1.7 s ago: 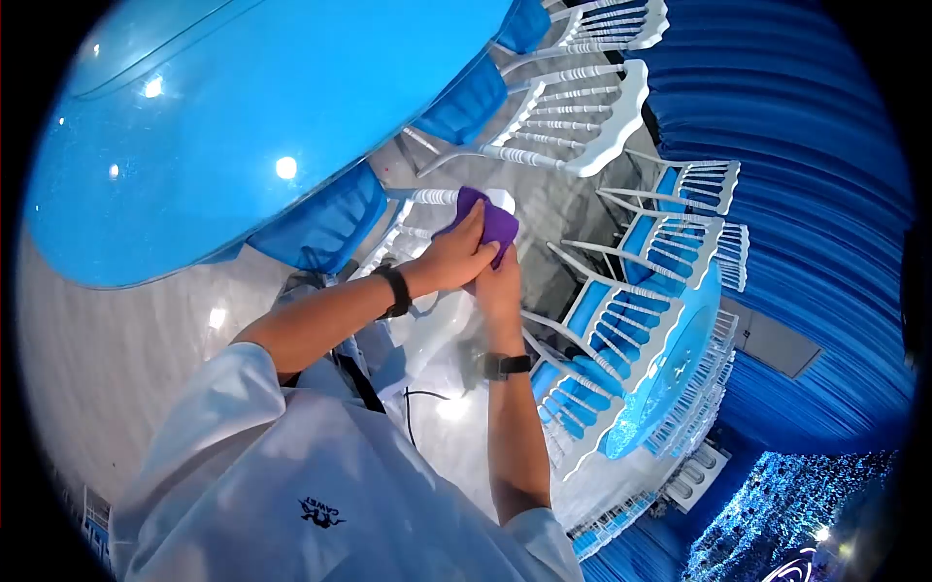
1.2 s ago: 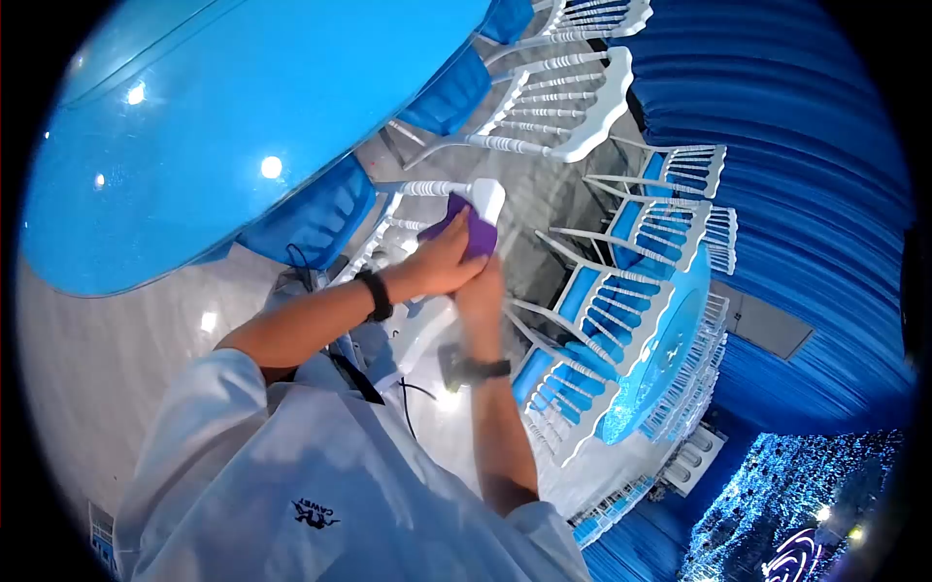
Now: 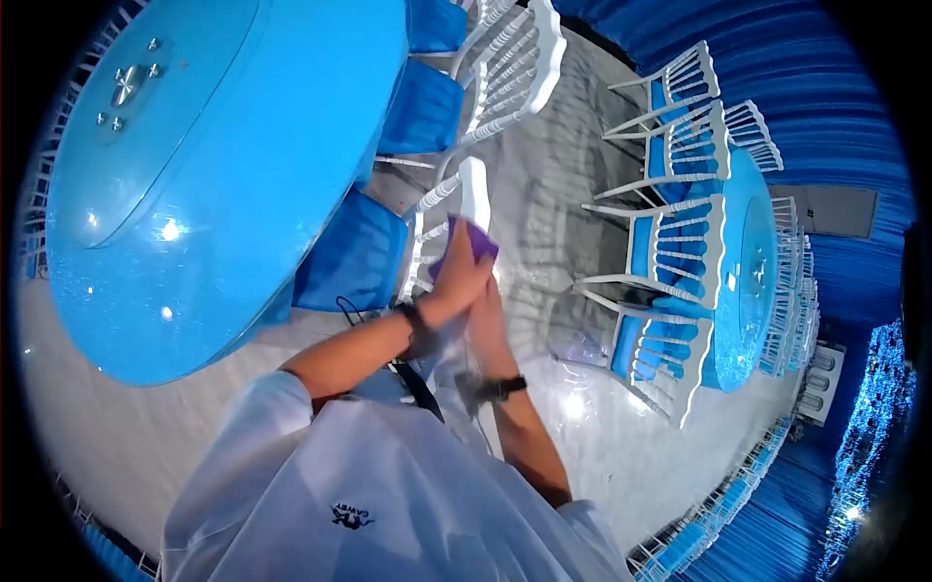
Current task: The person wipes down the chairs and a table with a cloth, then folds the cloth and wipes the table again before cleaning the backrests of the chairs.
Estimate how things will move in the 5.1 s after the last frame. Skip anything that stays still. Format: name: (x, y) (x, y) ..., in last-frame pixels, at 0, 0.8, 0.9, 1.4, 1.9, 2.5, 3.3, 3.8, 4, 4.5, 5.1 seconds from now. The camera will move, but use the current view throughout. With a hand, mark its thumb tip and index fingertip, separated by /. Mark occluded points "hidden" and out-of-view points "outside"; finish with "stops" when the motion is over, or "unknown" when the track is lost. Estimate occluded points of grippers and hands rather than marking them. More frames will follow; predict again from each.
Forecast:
purple cloth: (469, 244) (467, 279) (482, 257) (472, 272) (479, 261) (456, 335) (439, 380) (445, 367) (450, 374) stops
left hand: (490, 257)/(471, 223) (466, 301)/(450, 299) (486, 288)/(467, 281) (467, 317)/(455, 298) (479, 318)/(462, 279) (447, 370)/(439, 340) (432, 388)/(442, 360) (425, 389)/(459, 379) (419, 387)/(463, 374) (426, 395)/(472, 379) (432, 395)/(463, 385)
right hand: (477, 279)/(476, 264) (461, 301)/(462, 279) (481, 278)/(469, 257) (481, 279)/(464, 266) (458, 280)/(472, 262) (445, 346)/(455, 339) (434, 398)/(424, 383) (441, 384)/(430, 363) (448, 395)/(431, 381) (441, 386)/(435, 362) (432, 378)/(432, 359)

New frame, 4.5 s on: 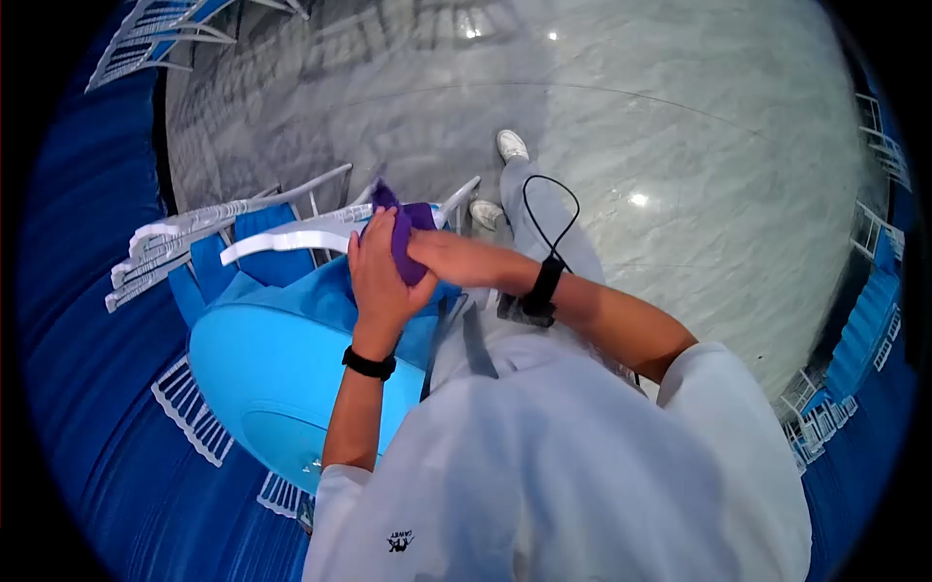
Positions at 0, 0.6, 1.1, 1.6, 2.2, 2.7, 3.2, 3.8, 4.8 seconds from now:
purple cloth: (403, 233) (405, 228) (394, 239) (386, 248) (380, 282) (364, 273) (296, 275) (302, 259) (323, 273)
left hand: (433, 260)/(394, 212) (435, 250)/(408, 218) (411, 265)/(398, 237) (383, 285)/(355, 266) (365, 302)/(338, 271) (380, 321)/(379, 303) (292, 301)/(281, 284) (312, 286)/(303, 279) (320, 314)/(306, 299)
right hand: (409, 254)/(395, 251) (410, 256)/(395, 252) (399, 255)/(381, 229) (391, 266)/(376, 232) (375, 265)/(365, 222) (335, 251)/(323, 221) (294, 252)/(301, 235) (290, 257)/(289, 228) (336, 242)/(353, 229)

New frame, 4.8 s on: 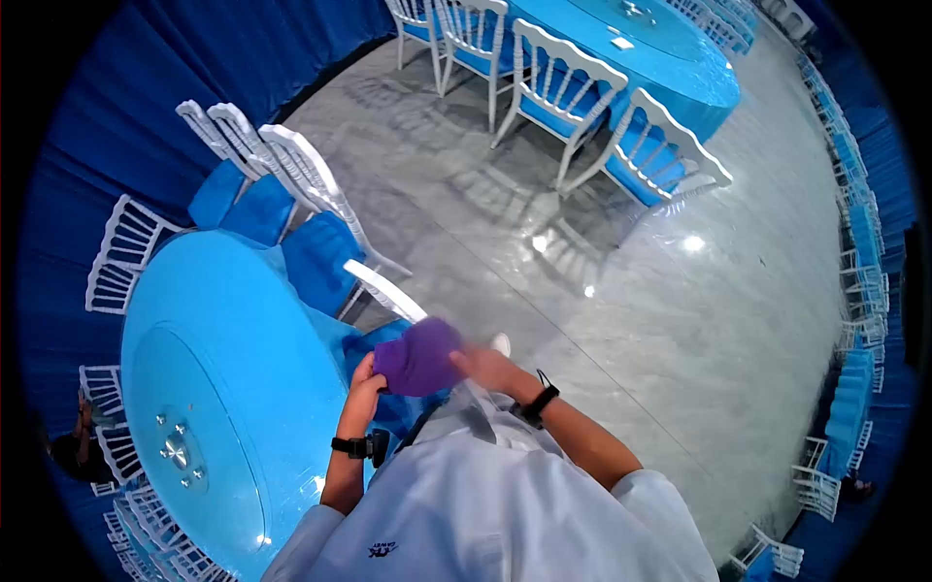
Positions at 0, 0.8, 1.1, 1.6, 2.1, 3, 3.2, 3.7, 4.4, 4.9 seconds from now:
purple cloth: (418, 358) (437, 368) (424, 321) (455, 345) (460, 348) (456, 338) (462, 355) (462, 353) (446, 333) (439, 326)
left hand: (387, 377)/(389, 358) (401, 354)/(400, 339) (408, 303)/(410, 293) (455, 314)/(455, 312) (443, 311)/(445, 309) (442, 312)/(442, 310) (441, 313)/(442, 311) (439, 313)/(441, 310) (430, 308)/(435, 302) (441, 312)/(444, 305)
right hand: (453, 354)/(456, 352) (469, 384)/(474, 373) (432, 344)/(439, 320) (452, 364)/(453, 353) (470, 384)/(478, 385) (458, 368)/(473, 371) (479, 401)/(493, 405) (479, 398)/(488, 396) (469, 355)/(456, 348) (441, 331)/(429, 334)

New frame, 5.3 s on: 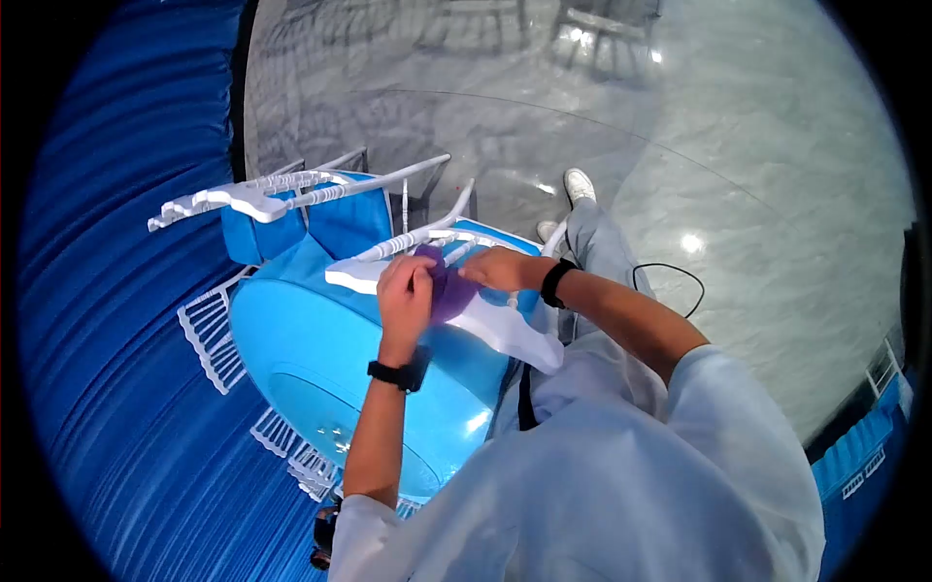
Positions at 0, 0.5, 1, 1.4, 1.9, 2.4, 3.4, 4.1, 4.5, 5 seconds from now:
purple cloth: (447, 287) (481, 282) (493, 286) (497, 286) (491, 284) (492, 283) (493, 285) stops
left hand: (422, 268)/(431, 264) (465, 321)/(468, 316) (511, 309)/(507, 314) (511, 311)/(510, 311) (506, 313)/(508, 305) (504, 318)/(504, 307) (507, 318)/(502, 314) (503, 322)/(500, 318) (502, 316)/(498, 315) (500, 320)/(501, 310)
right hand: (464, 274)/(470, 278) (487, 283)/(473, 265) (476, 288)/(472, 287) (475, 284)/(475, 280) (478, 281)/(475, 280) (478, 282)/(474, 283) (479, 277)/(478, 273) (468, 277)/(475, 278) (478, 278)/(481, 275) (481, 277)/(476, 273)

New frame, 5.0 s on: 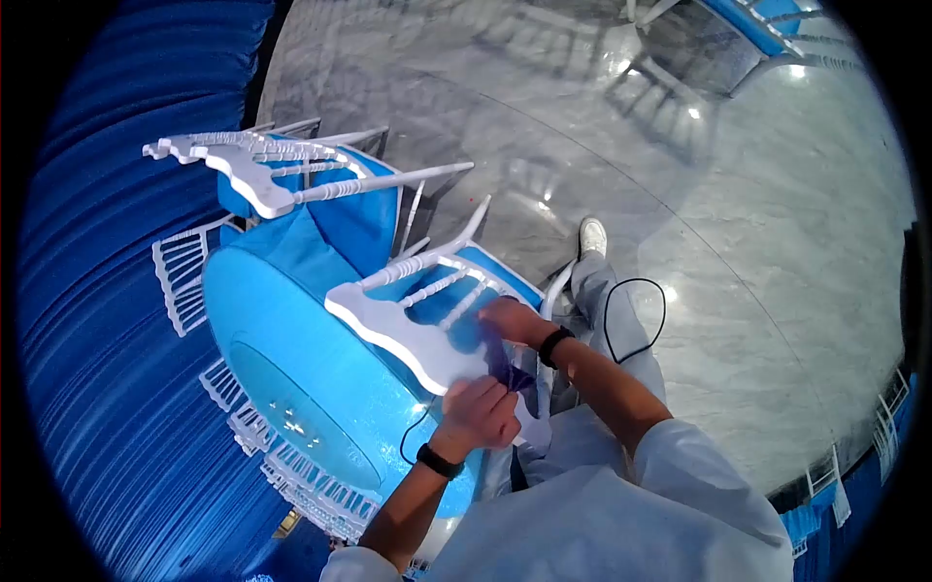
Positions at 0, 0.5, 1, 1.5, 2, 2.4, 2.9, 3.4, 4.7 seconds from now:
purple cloth: (504, 359) (502, 358) (502, 364) (505, 362) (502, 361) (505, 365) (500, 356) (499, 355) (430, 364)
left hand: (505, 411)/(507, 400) (505, 412)/(507, 401) (507, 408)/(506, 406) (506, 409)/(506, 406) (507, 409)/(508, 404) (506, 409)/(506, 406) (507, 412)/(507, 403) (507, 410)/(500, 411) (441, 424)/(459, 404)
right hand: (483, 329)/(478, 322) (486, 330)/(478, 321) (480, 340)/(477, 336) (478, 343)/(481, 336) (477, 344)/(480, 338) (477, 349)/(473, 344) (482, 333)/(482, 329) (486, 336)/(482, 332) (423, 366)/(427, 357)

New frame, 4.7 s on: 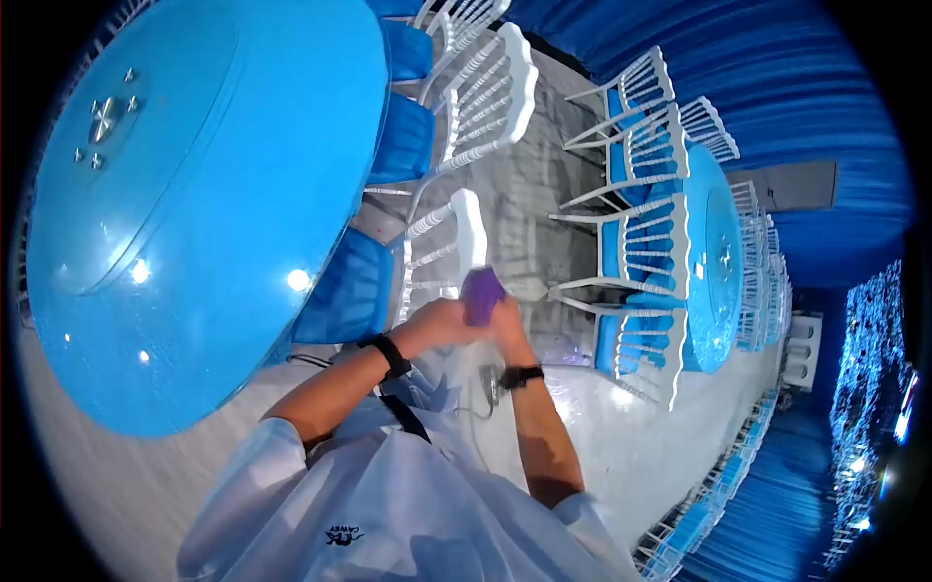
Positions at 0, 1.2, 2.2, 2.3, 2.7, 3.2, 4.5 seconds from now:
purple cloth: (482, 294) (462, 292) (460, 289) (458, 290) (461, 280) (458, 297) (462, 286)
left hand: (491, 328)/(472, 330) (480, 340)/(463, 327) (463, 339)/(437, 326) (464, 338)/(438, 327) (468, 337)/(440, 323) (474, 337)/(447, 317) (467, 339)/(441, 325)
right hand: (485, 291)/(476, 289) (471, 295)/(477, 290) (466, 295)/(468, 294) (463, 296)/(468, 290) (461, 289)/(474, 263) (461, 312)/(465, 301) (457, 291)/(471, 272)

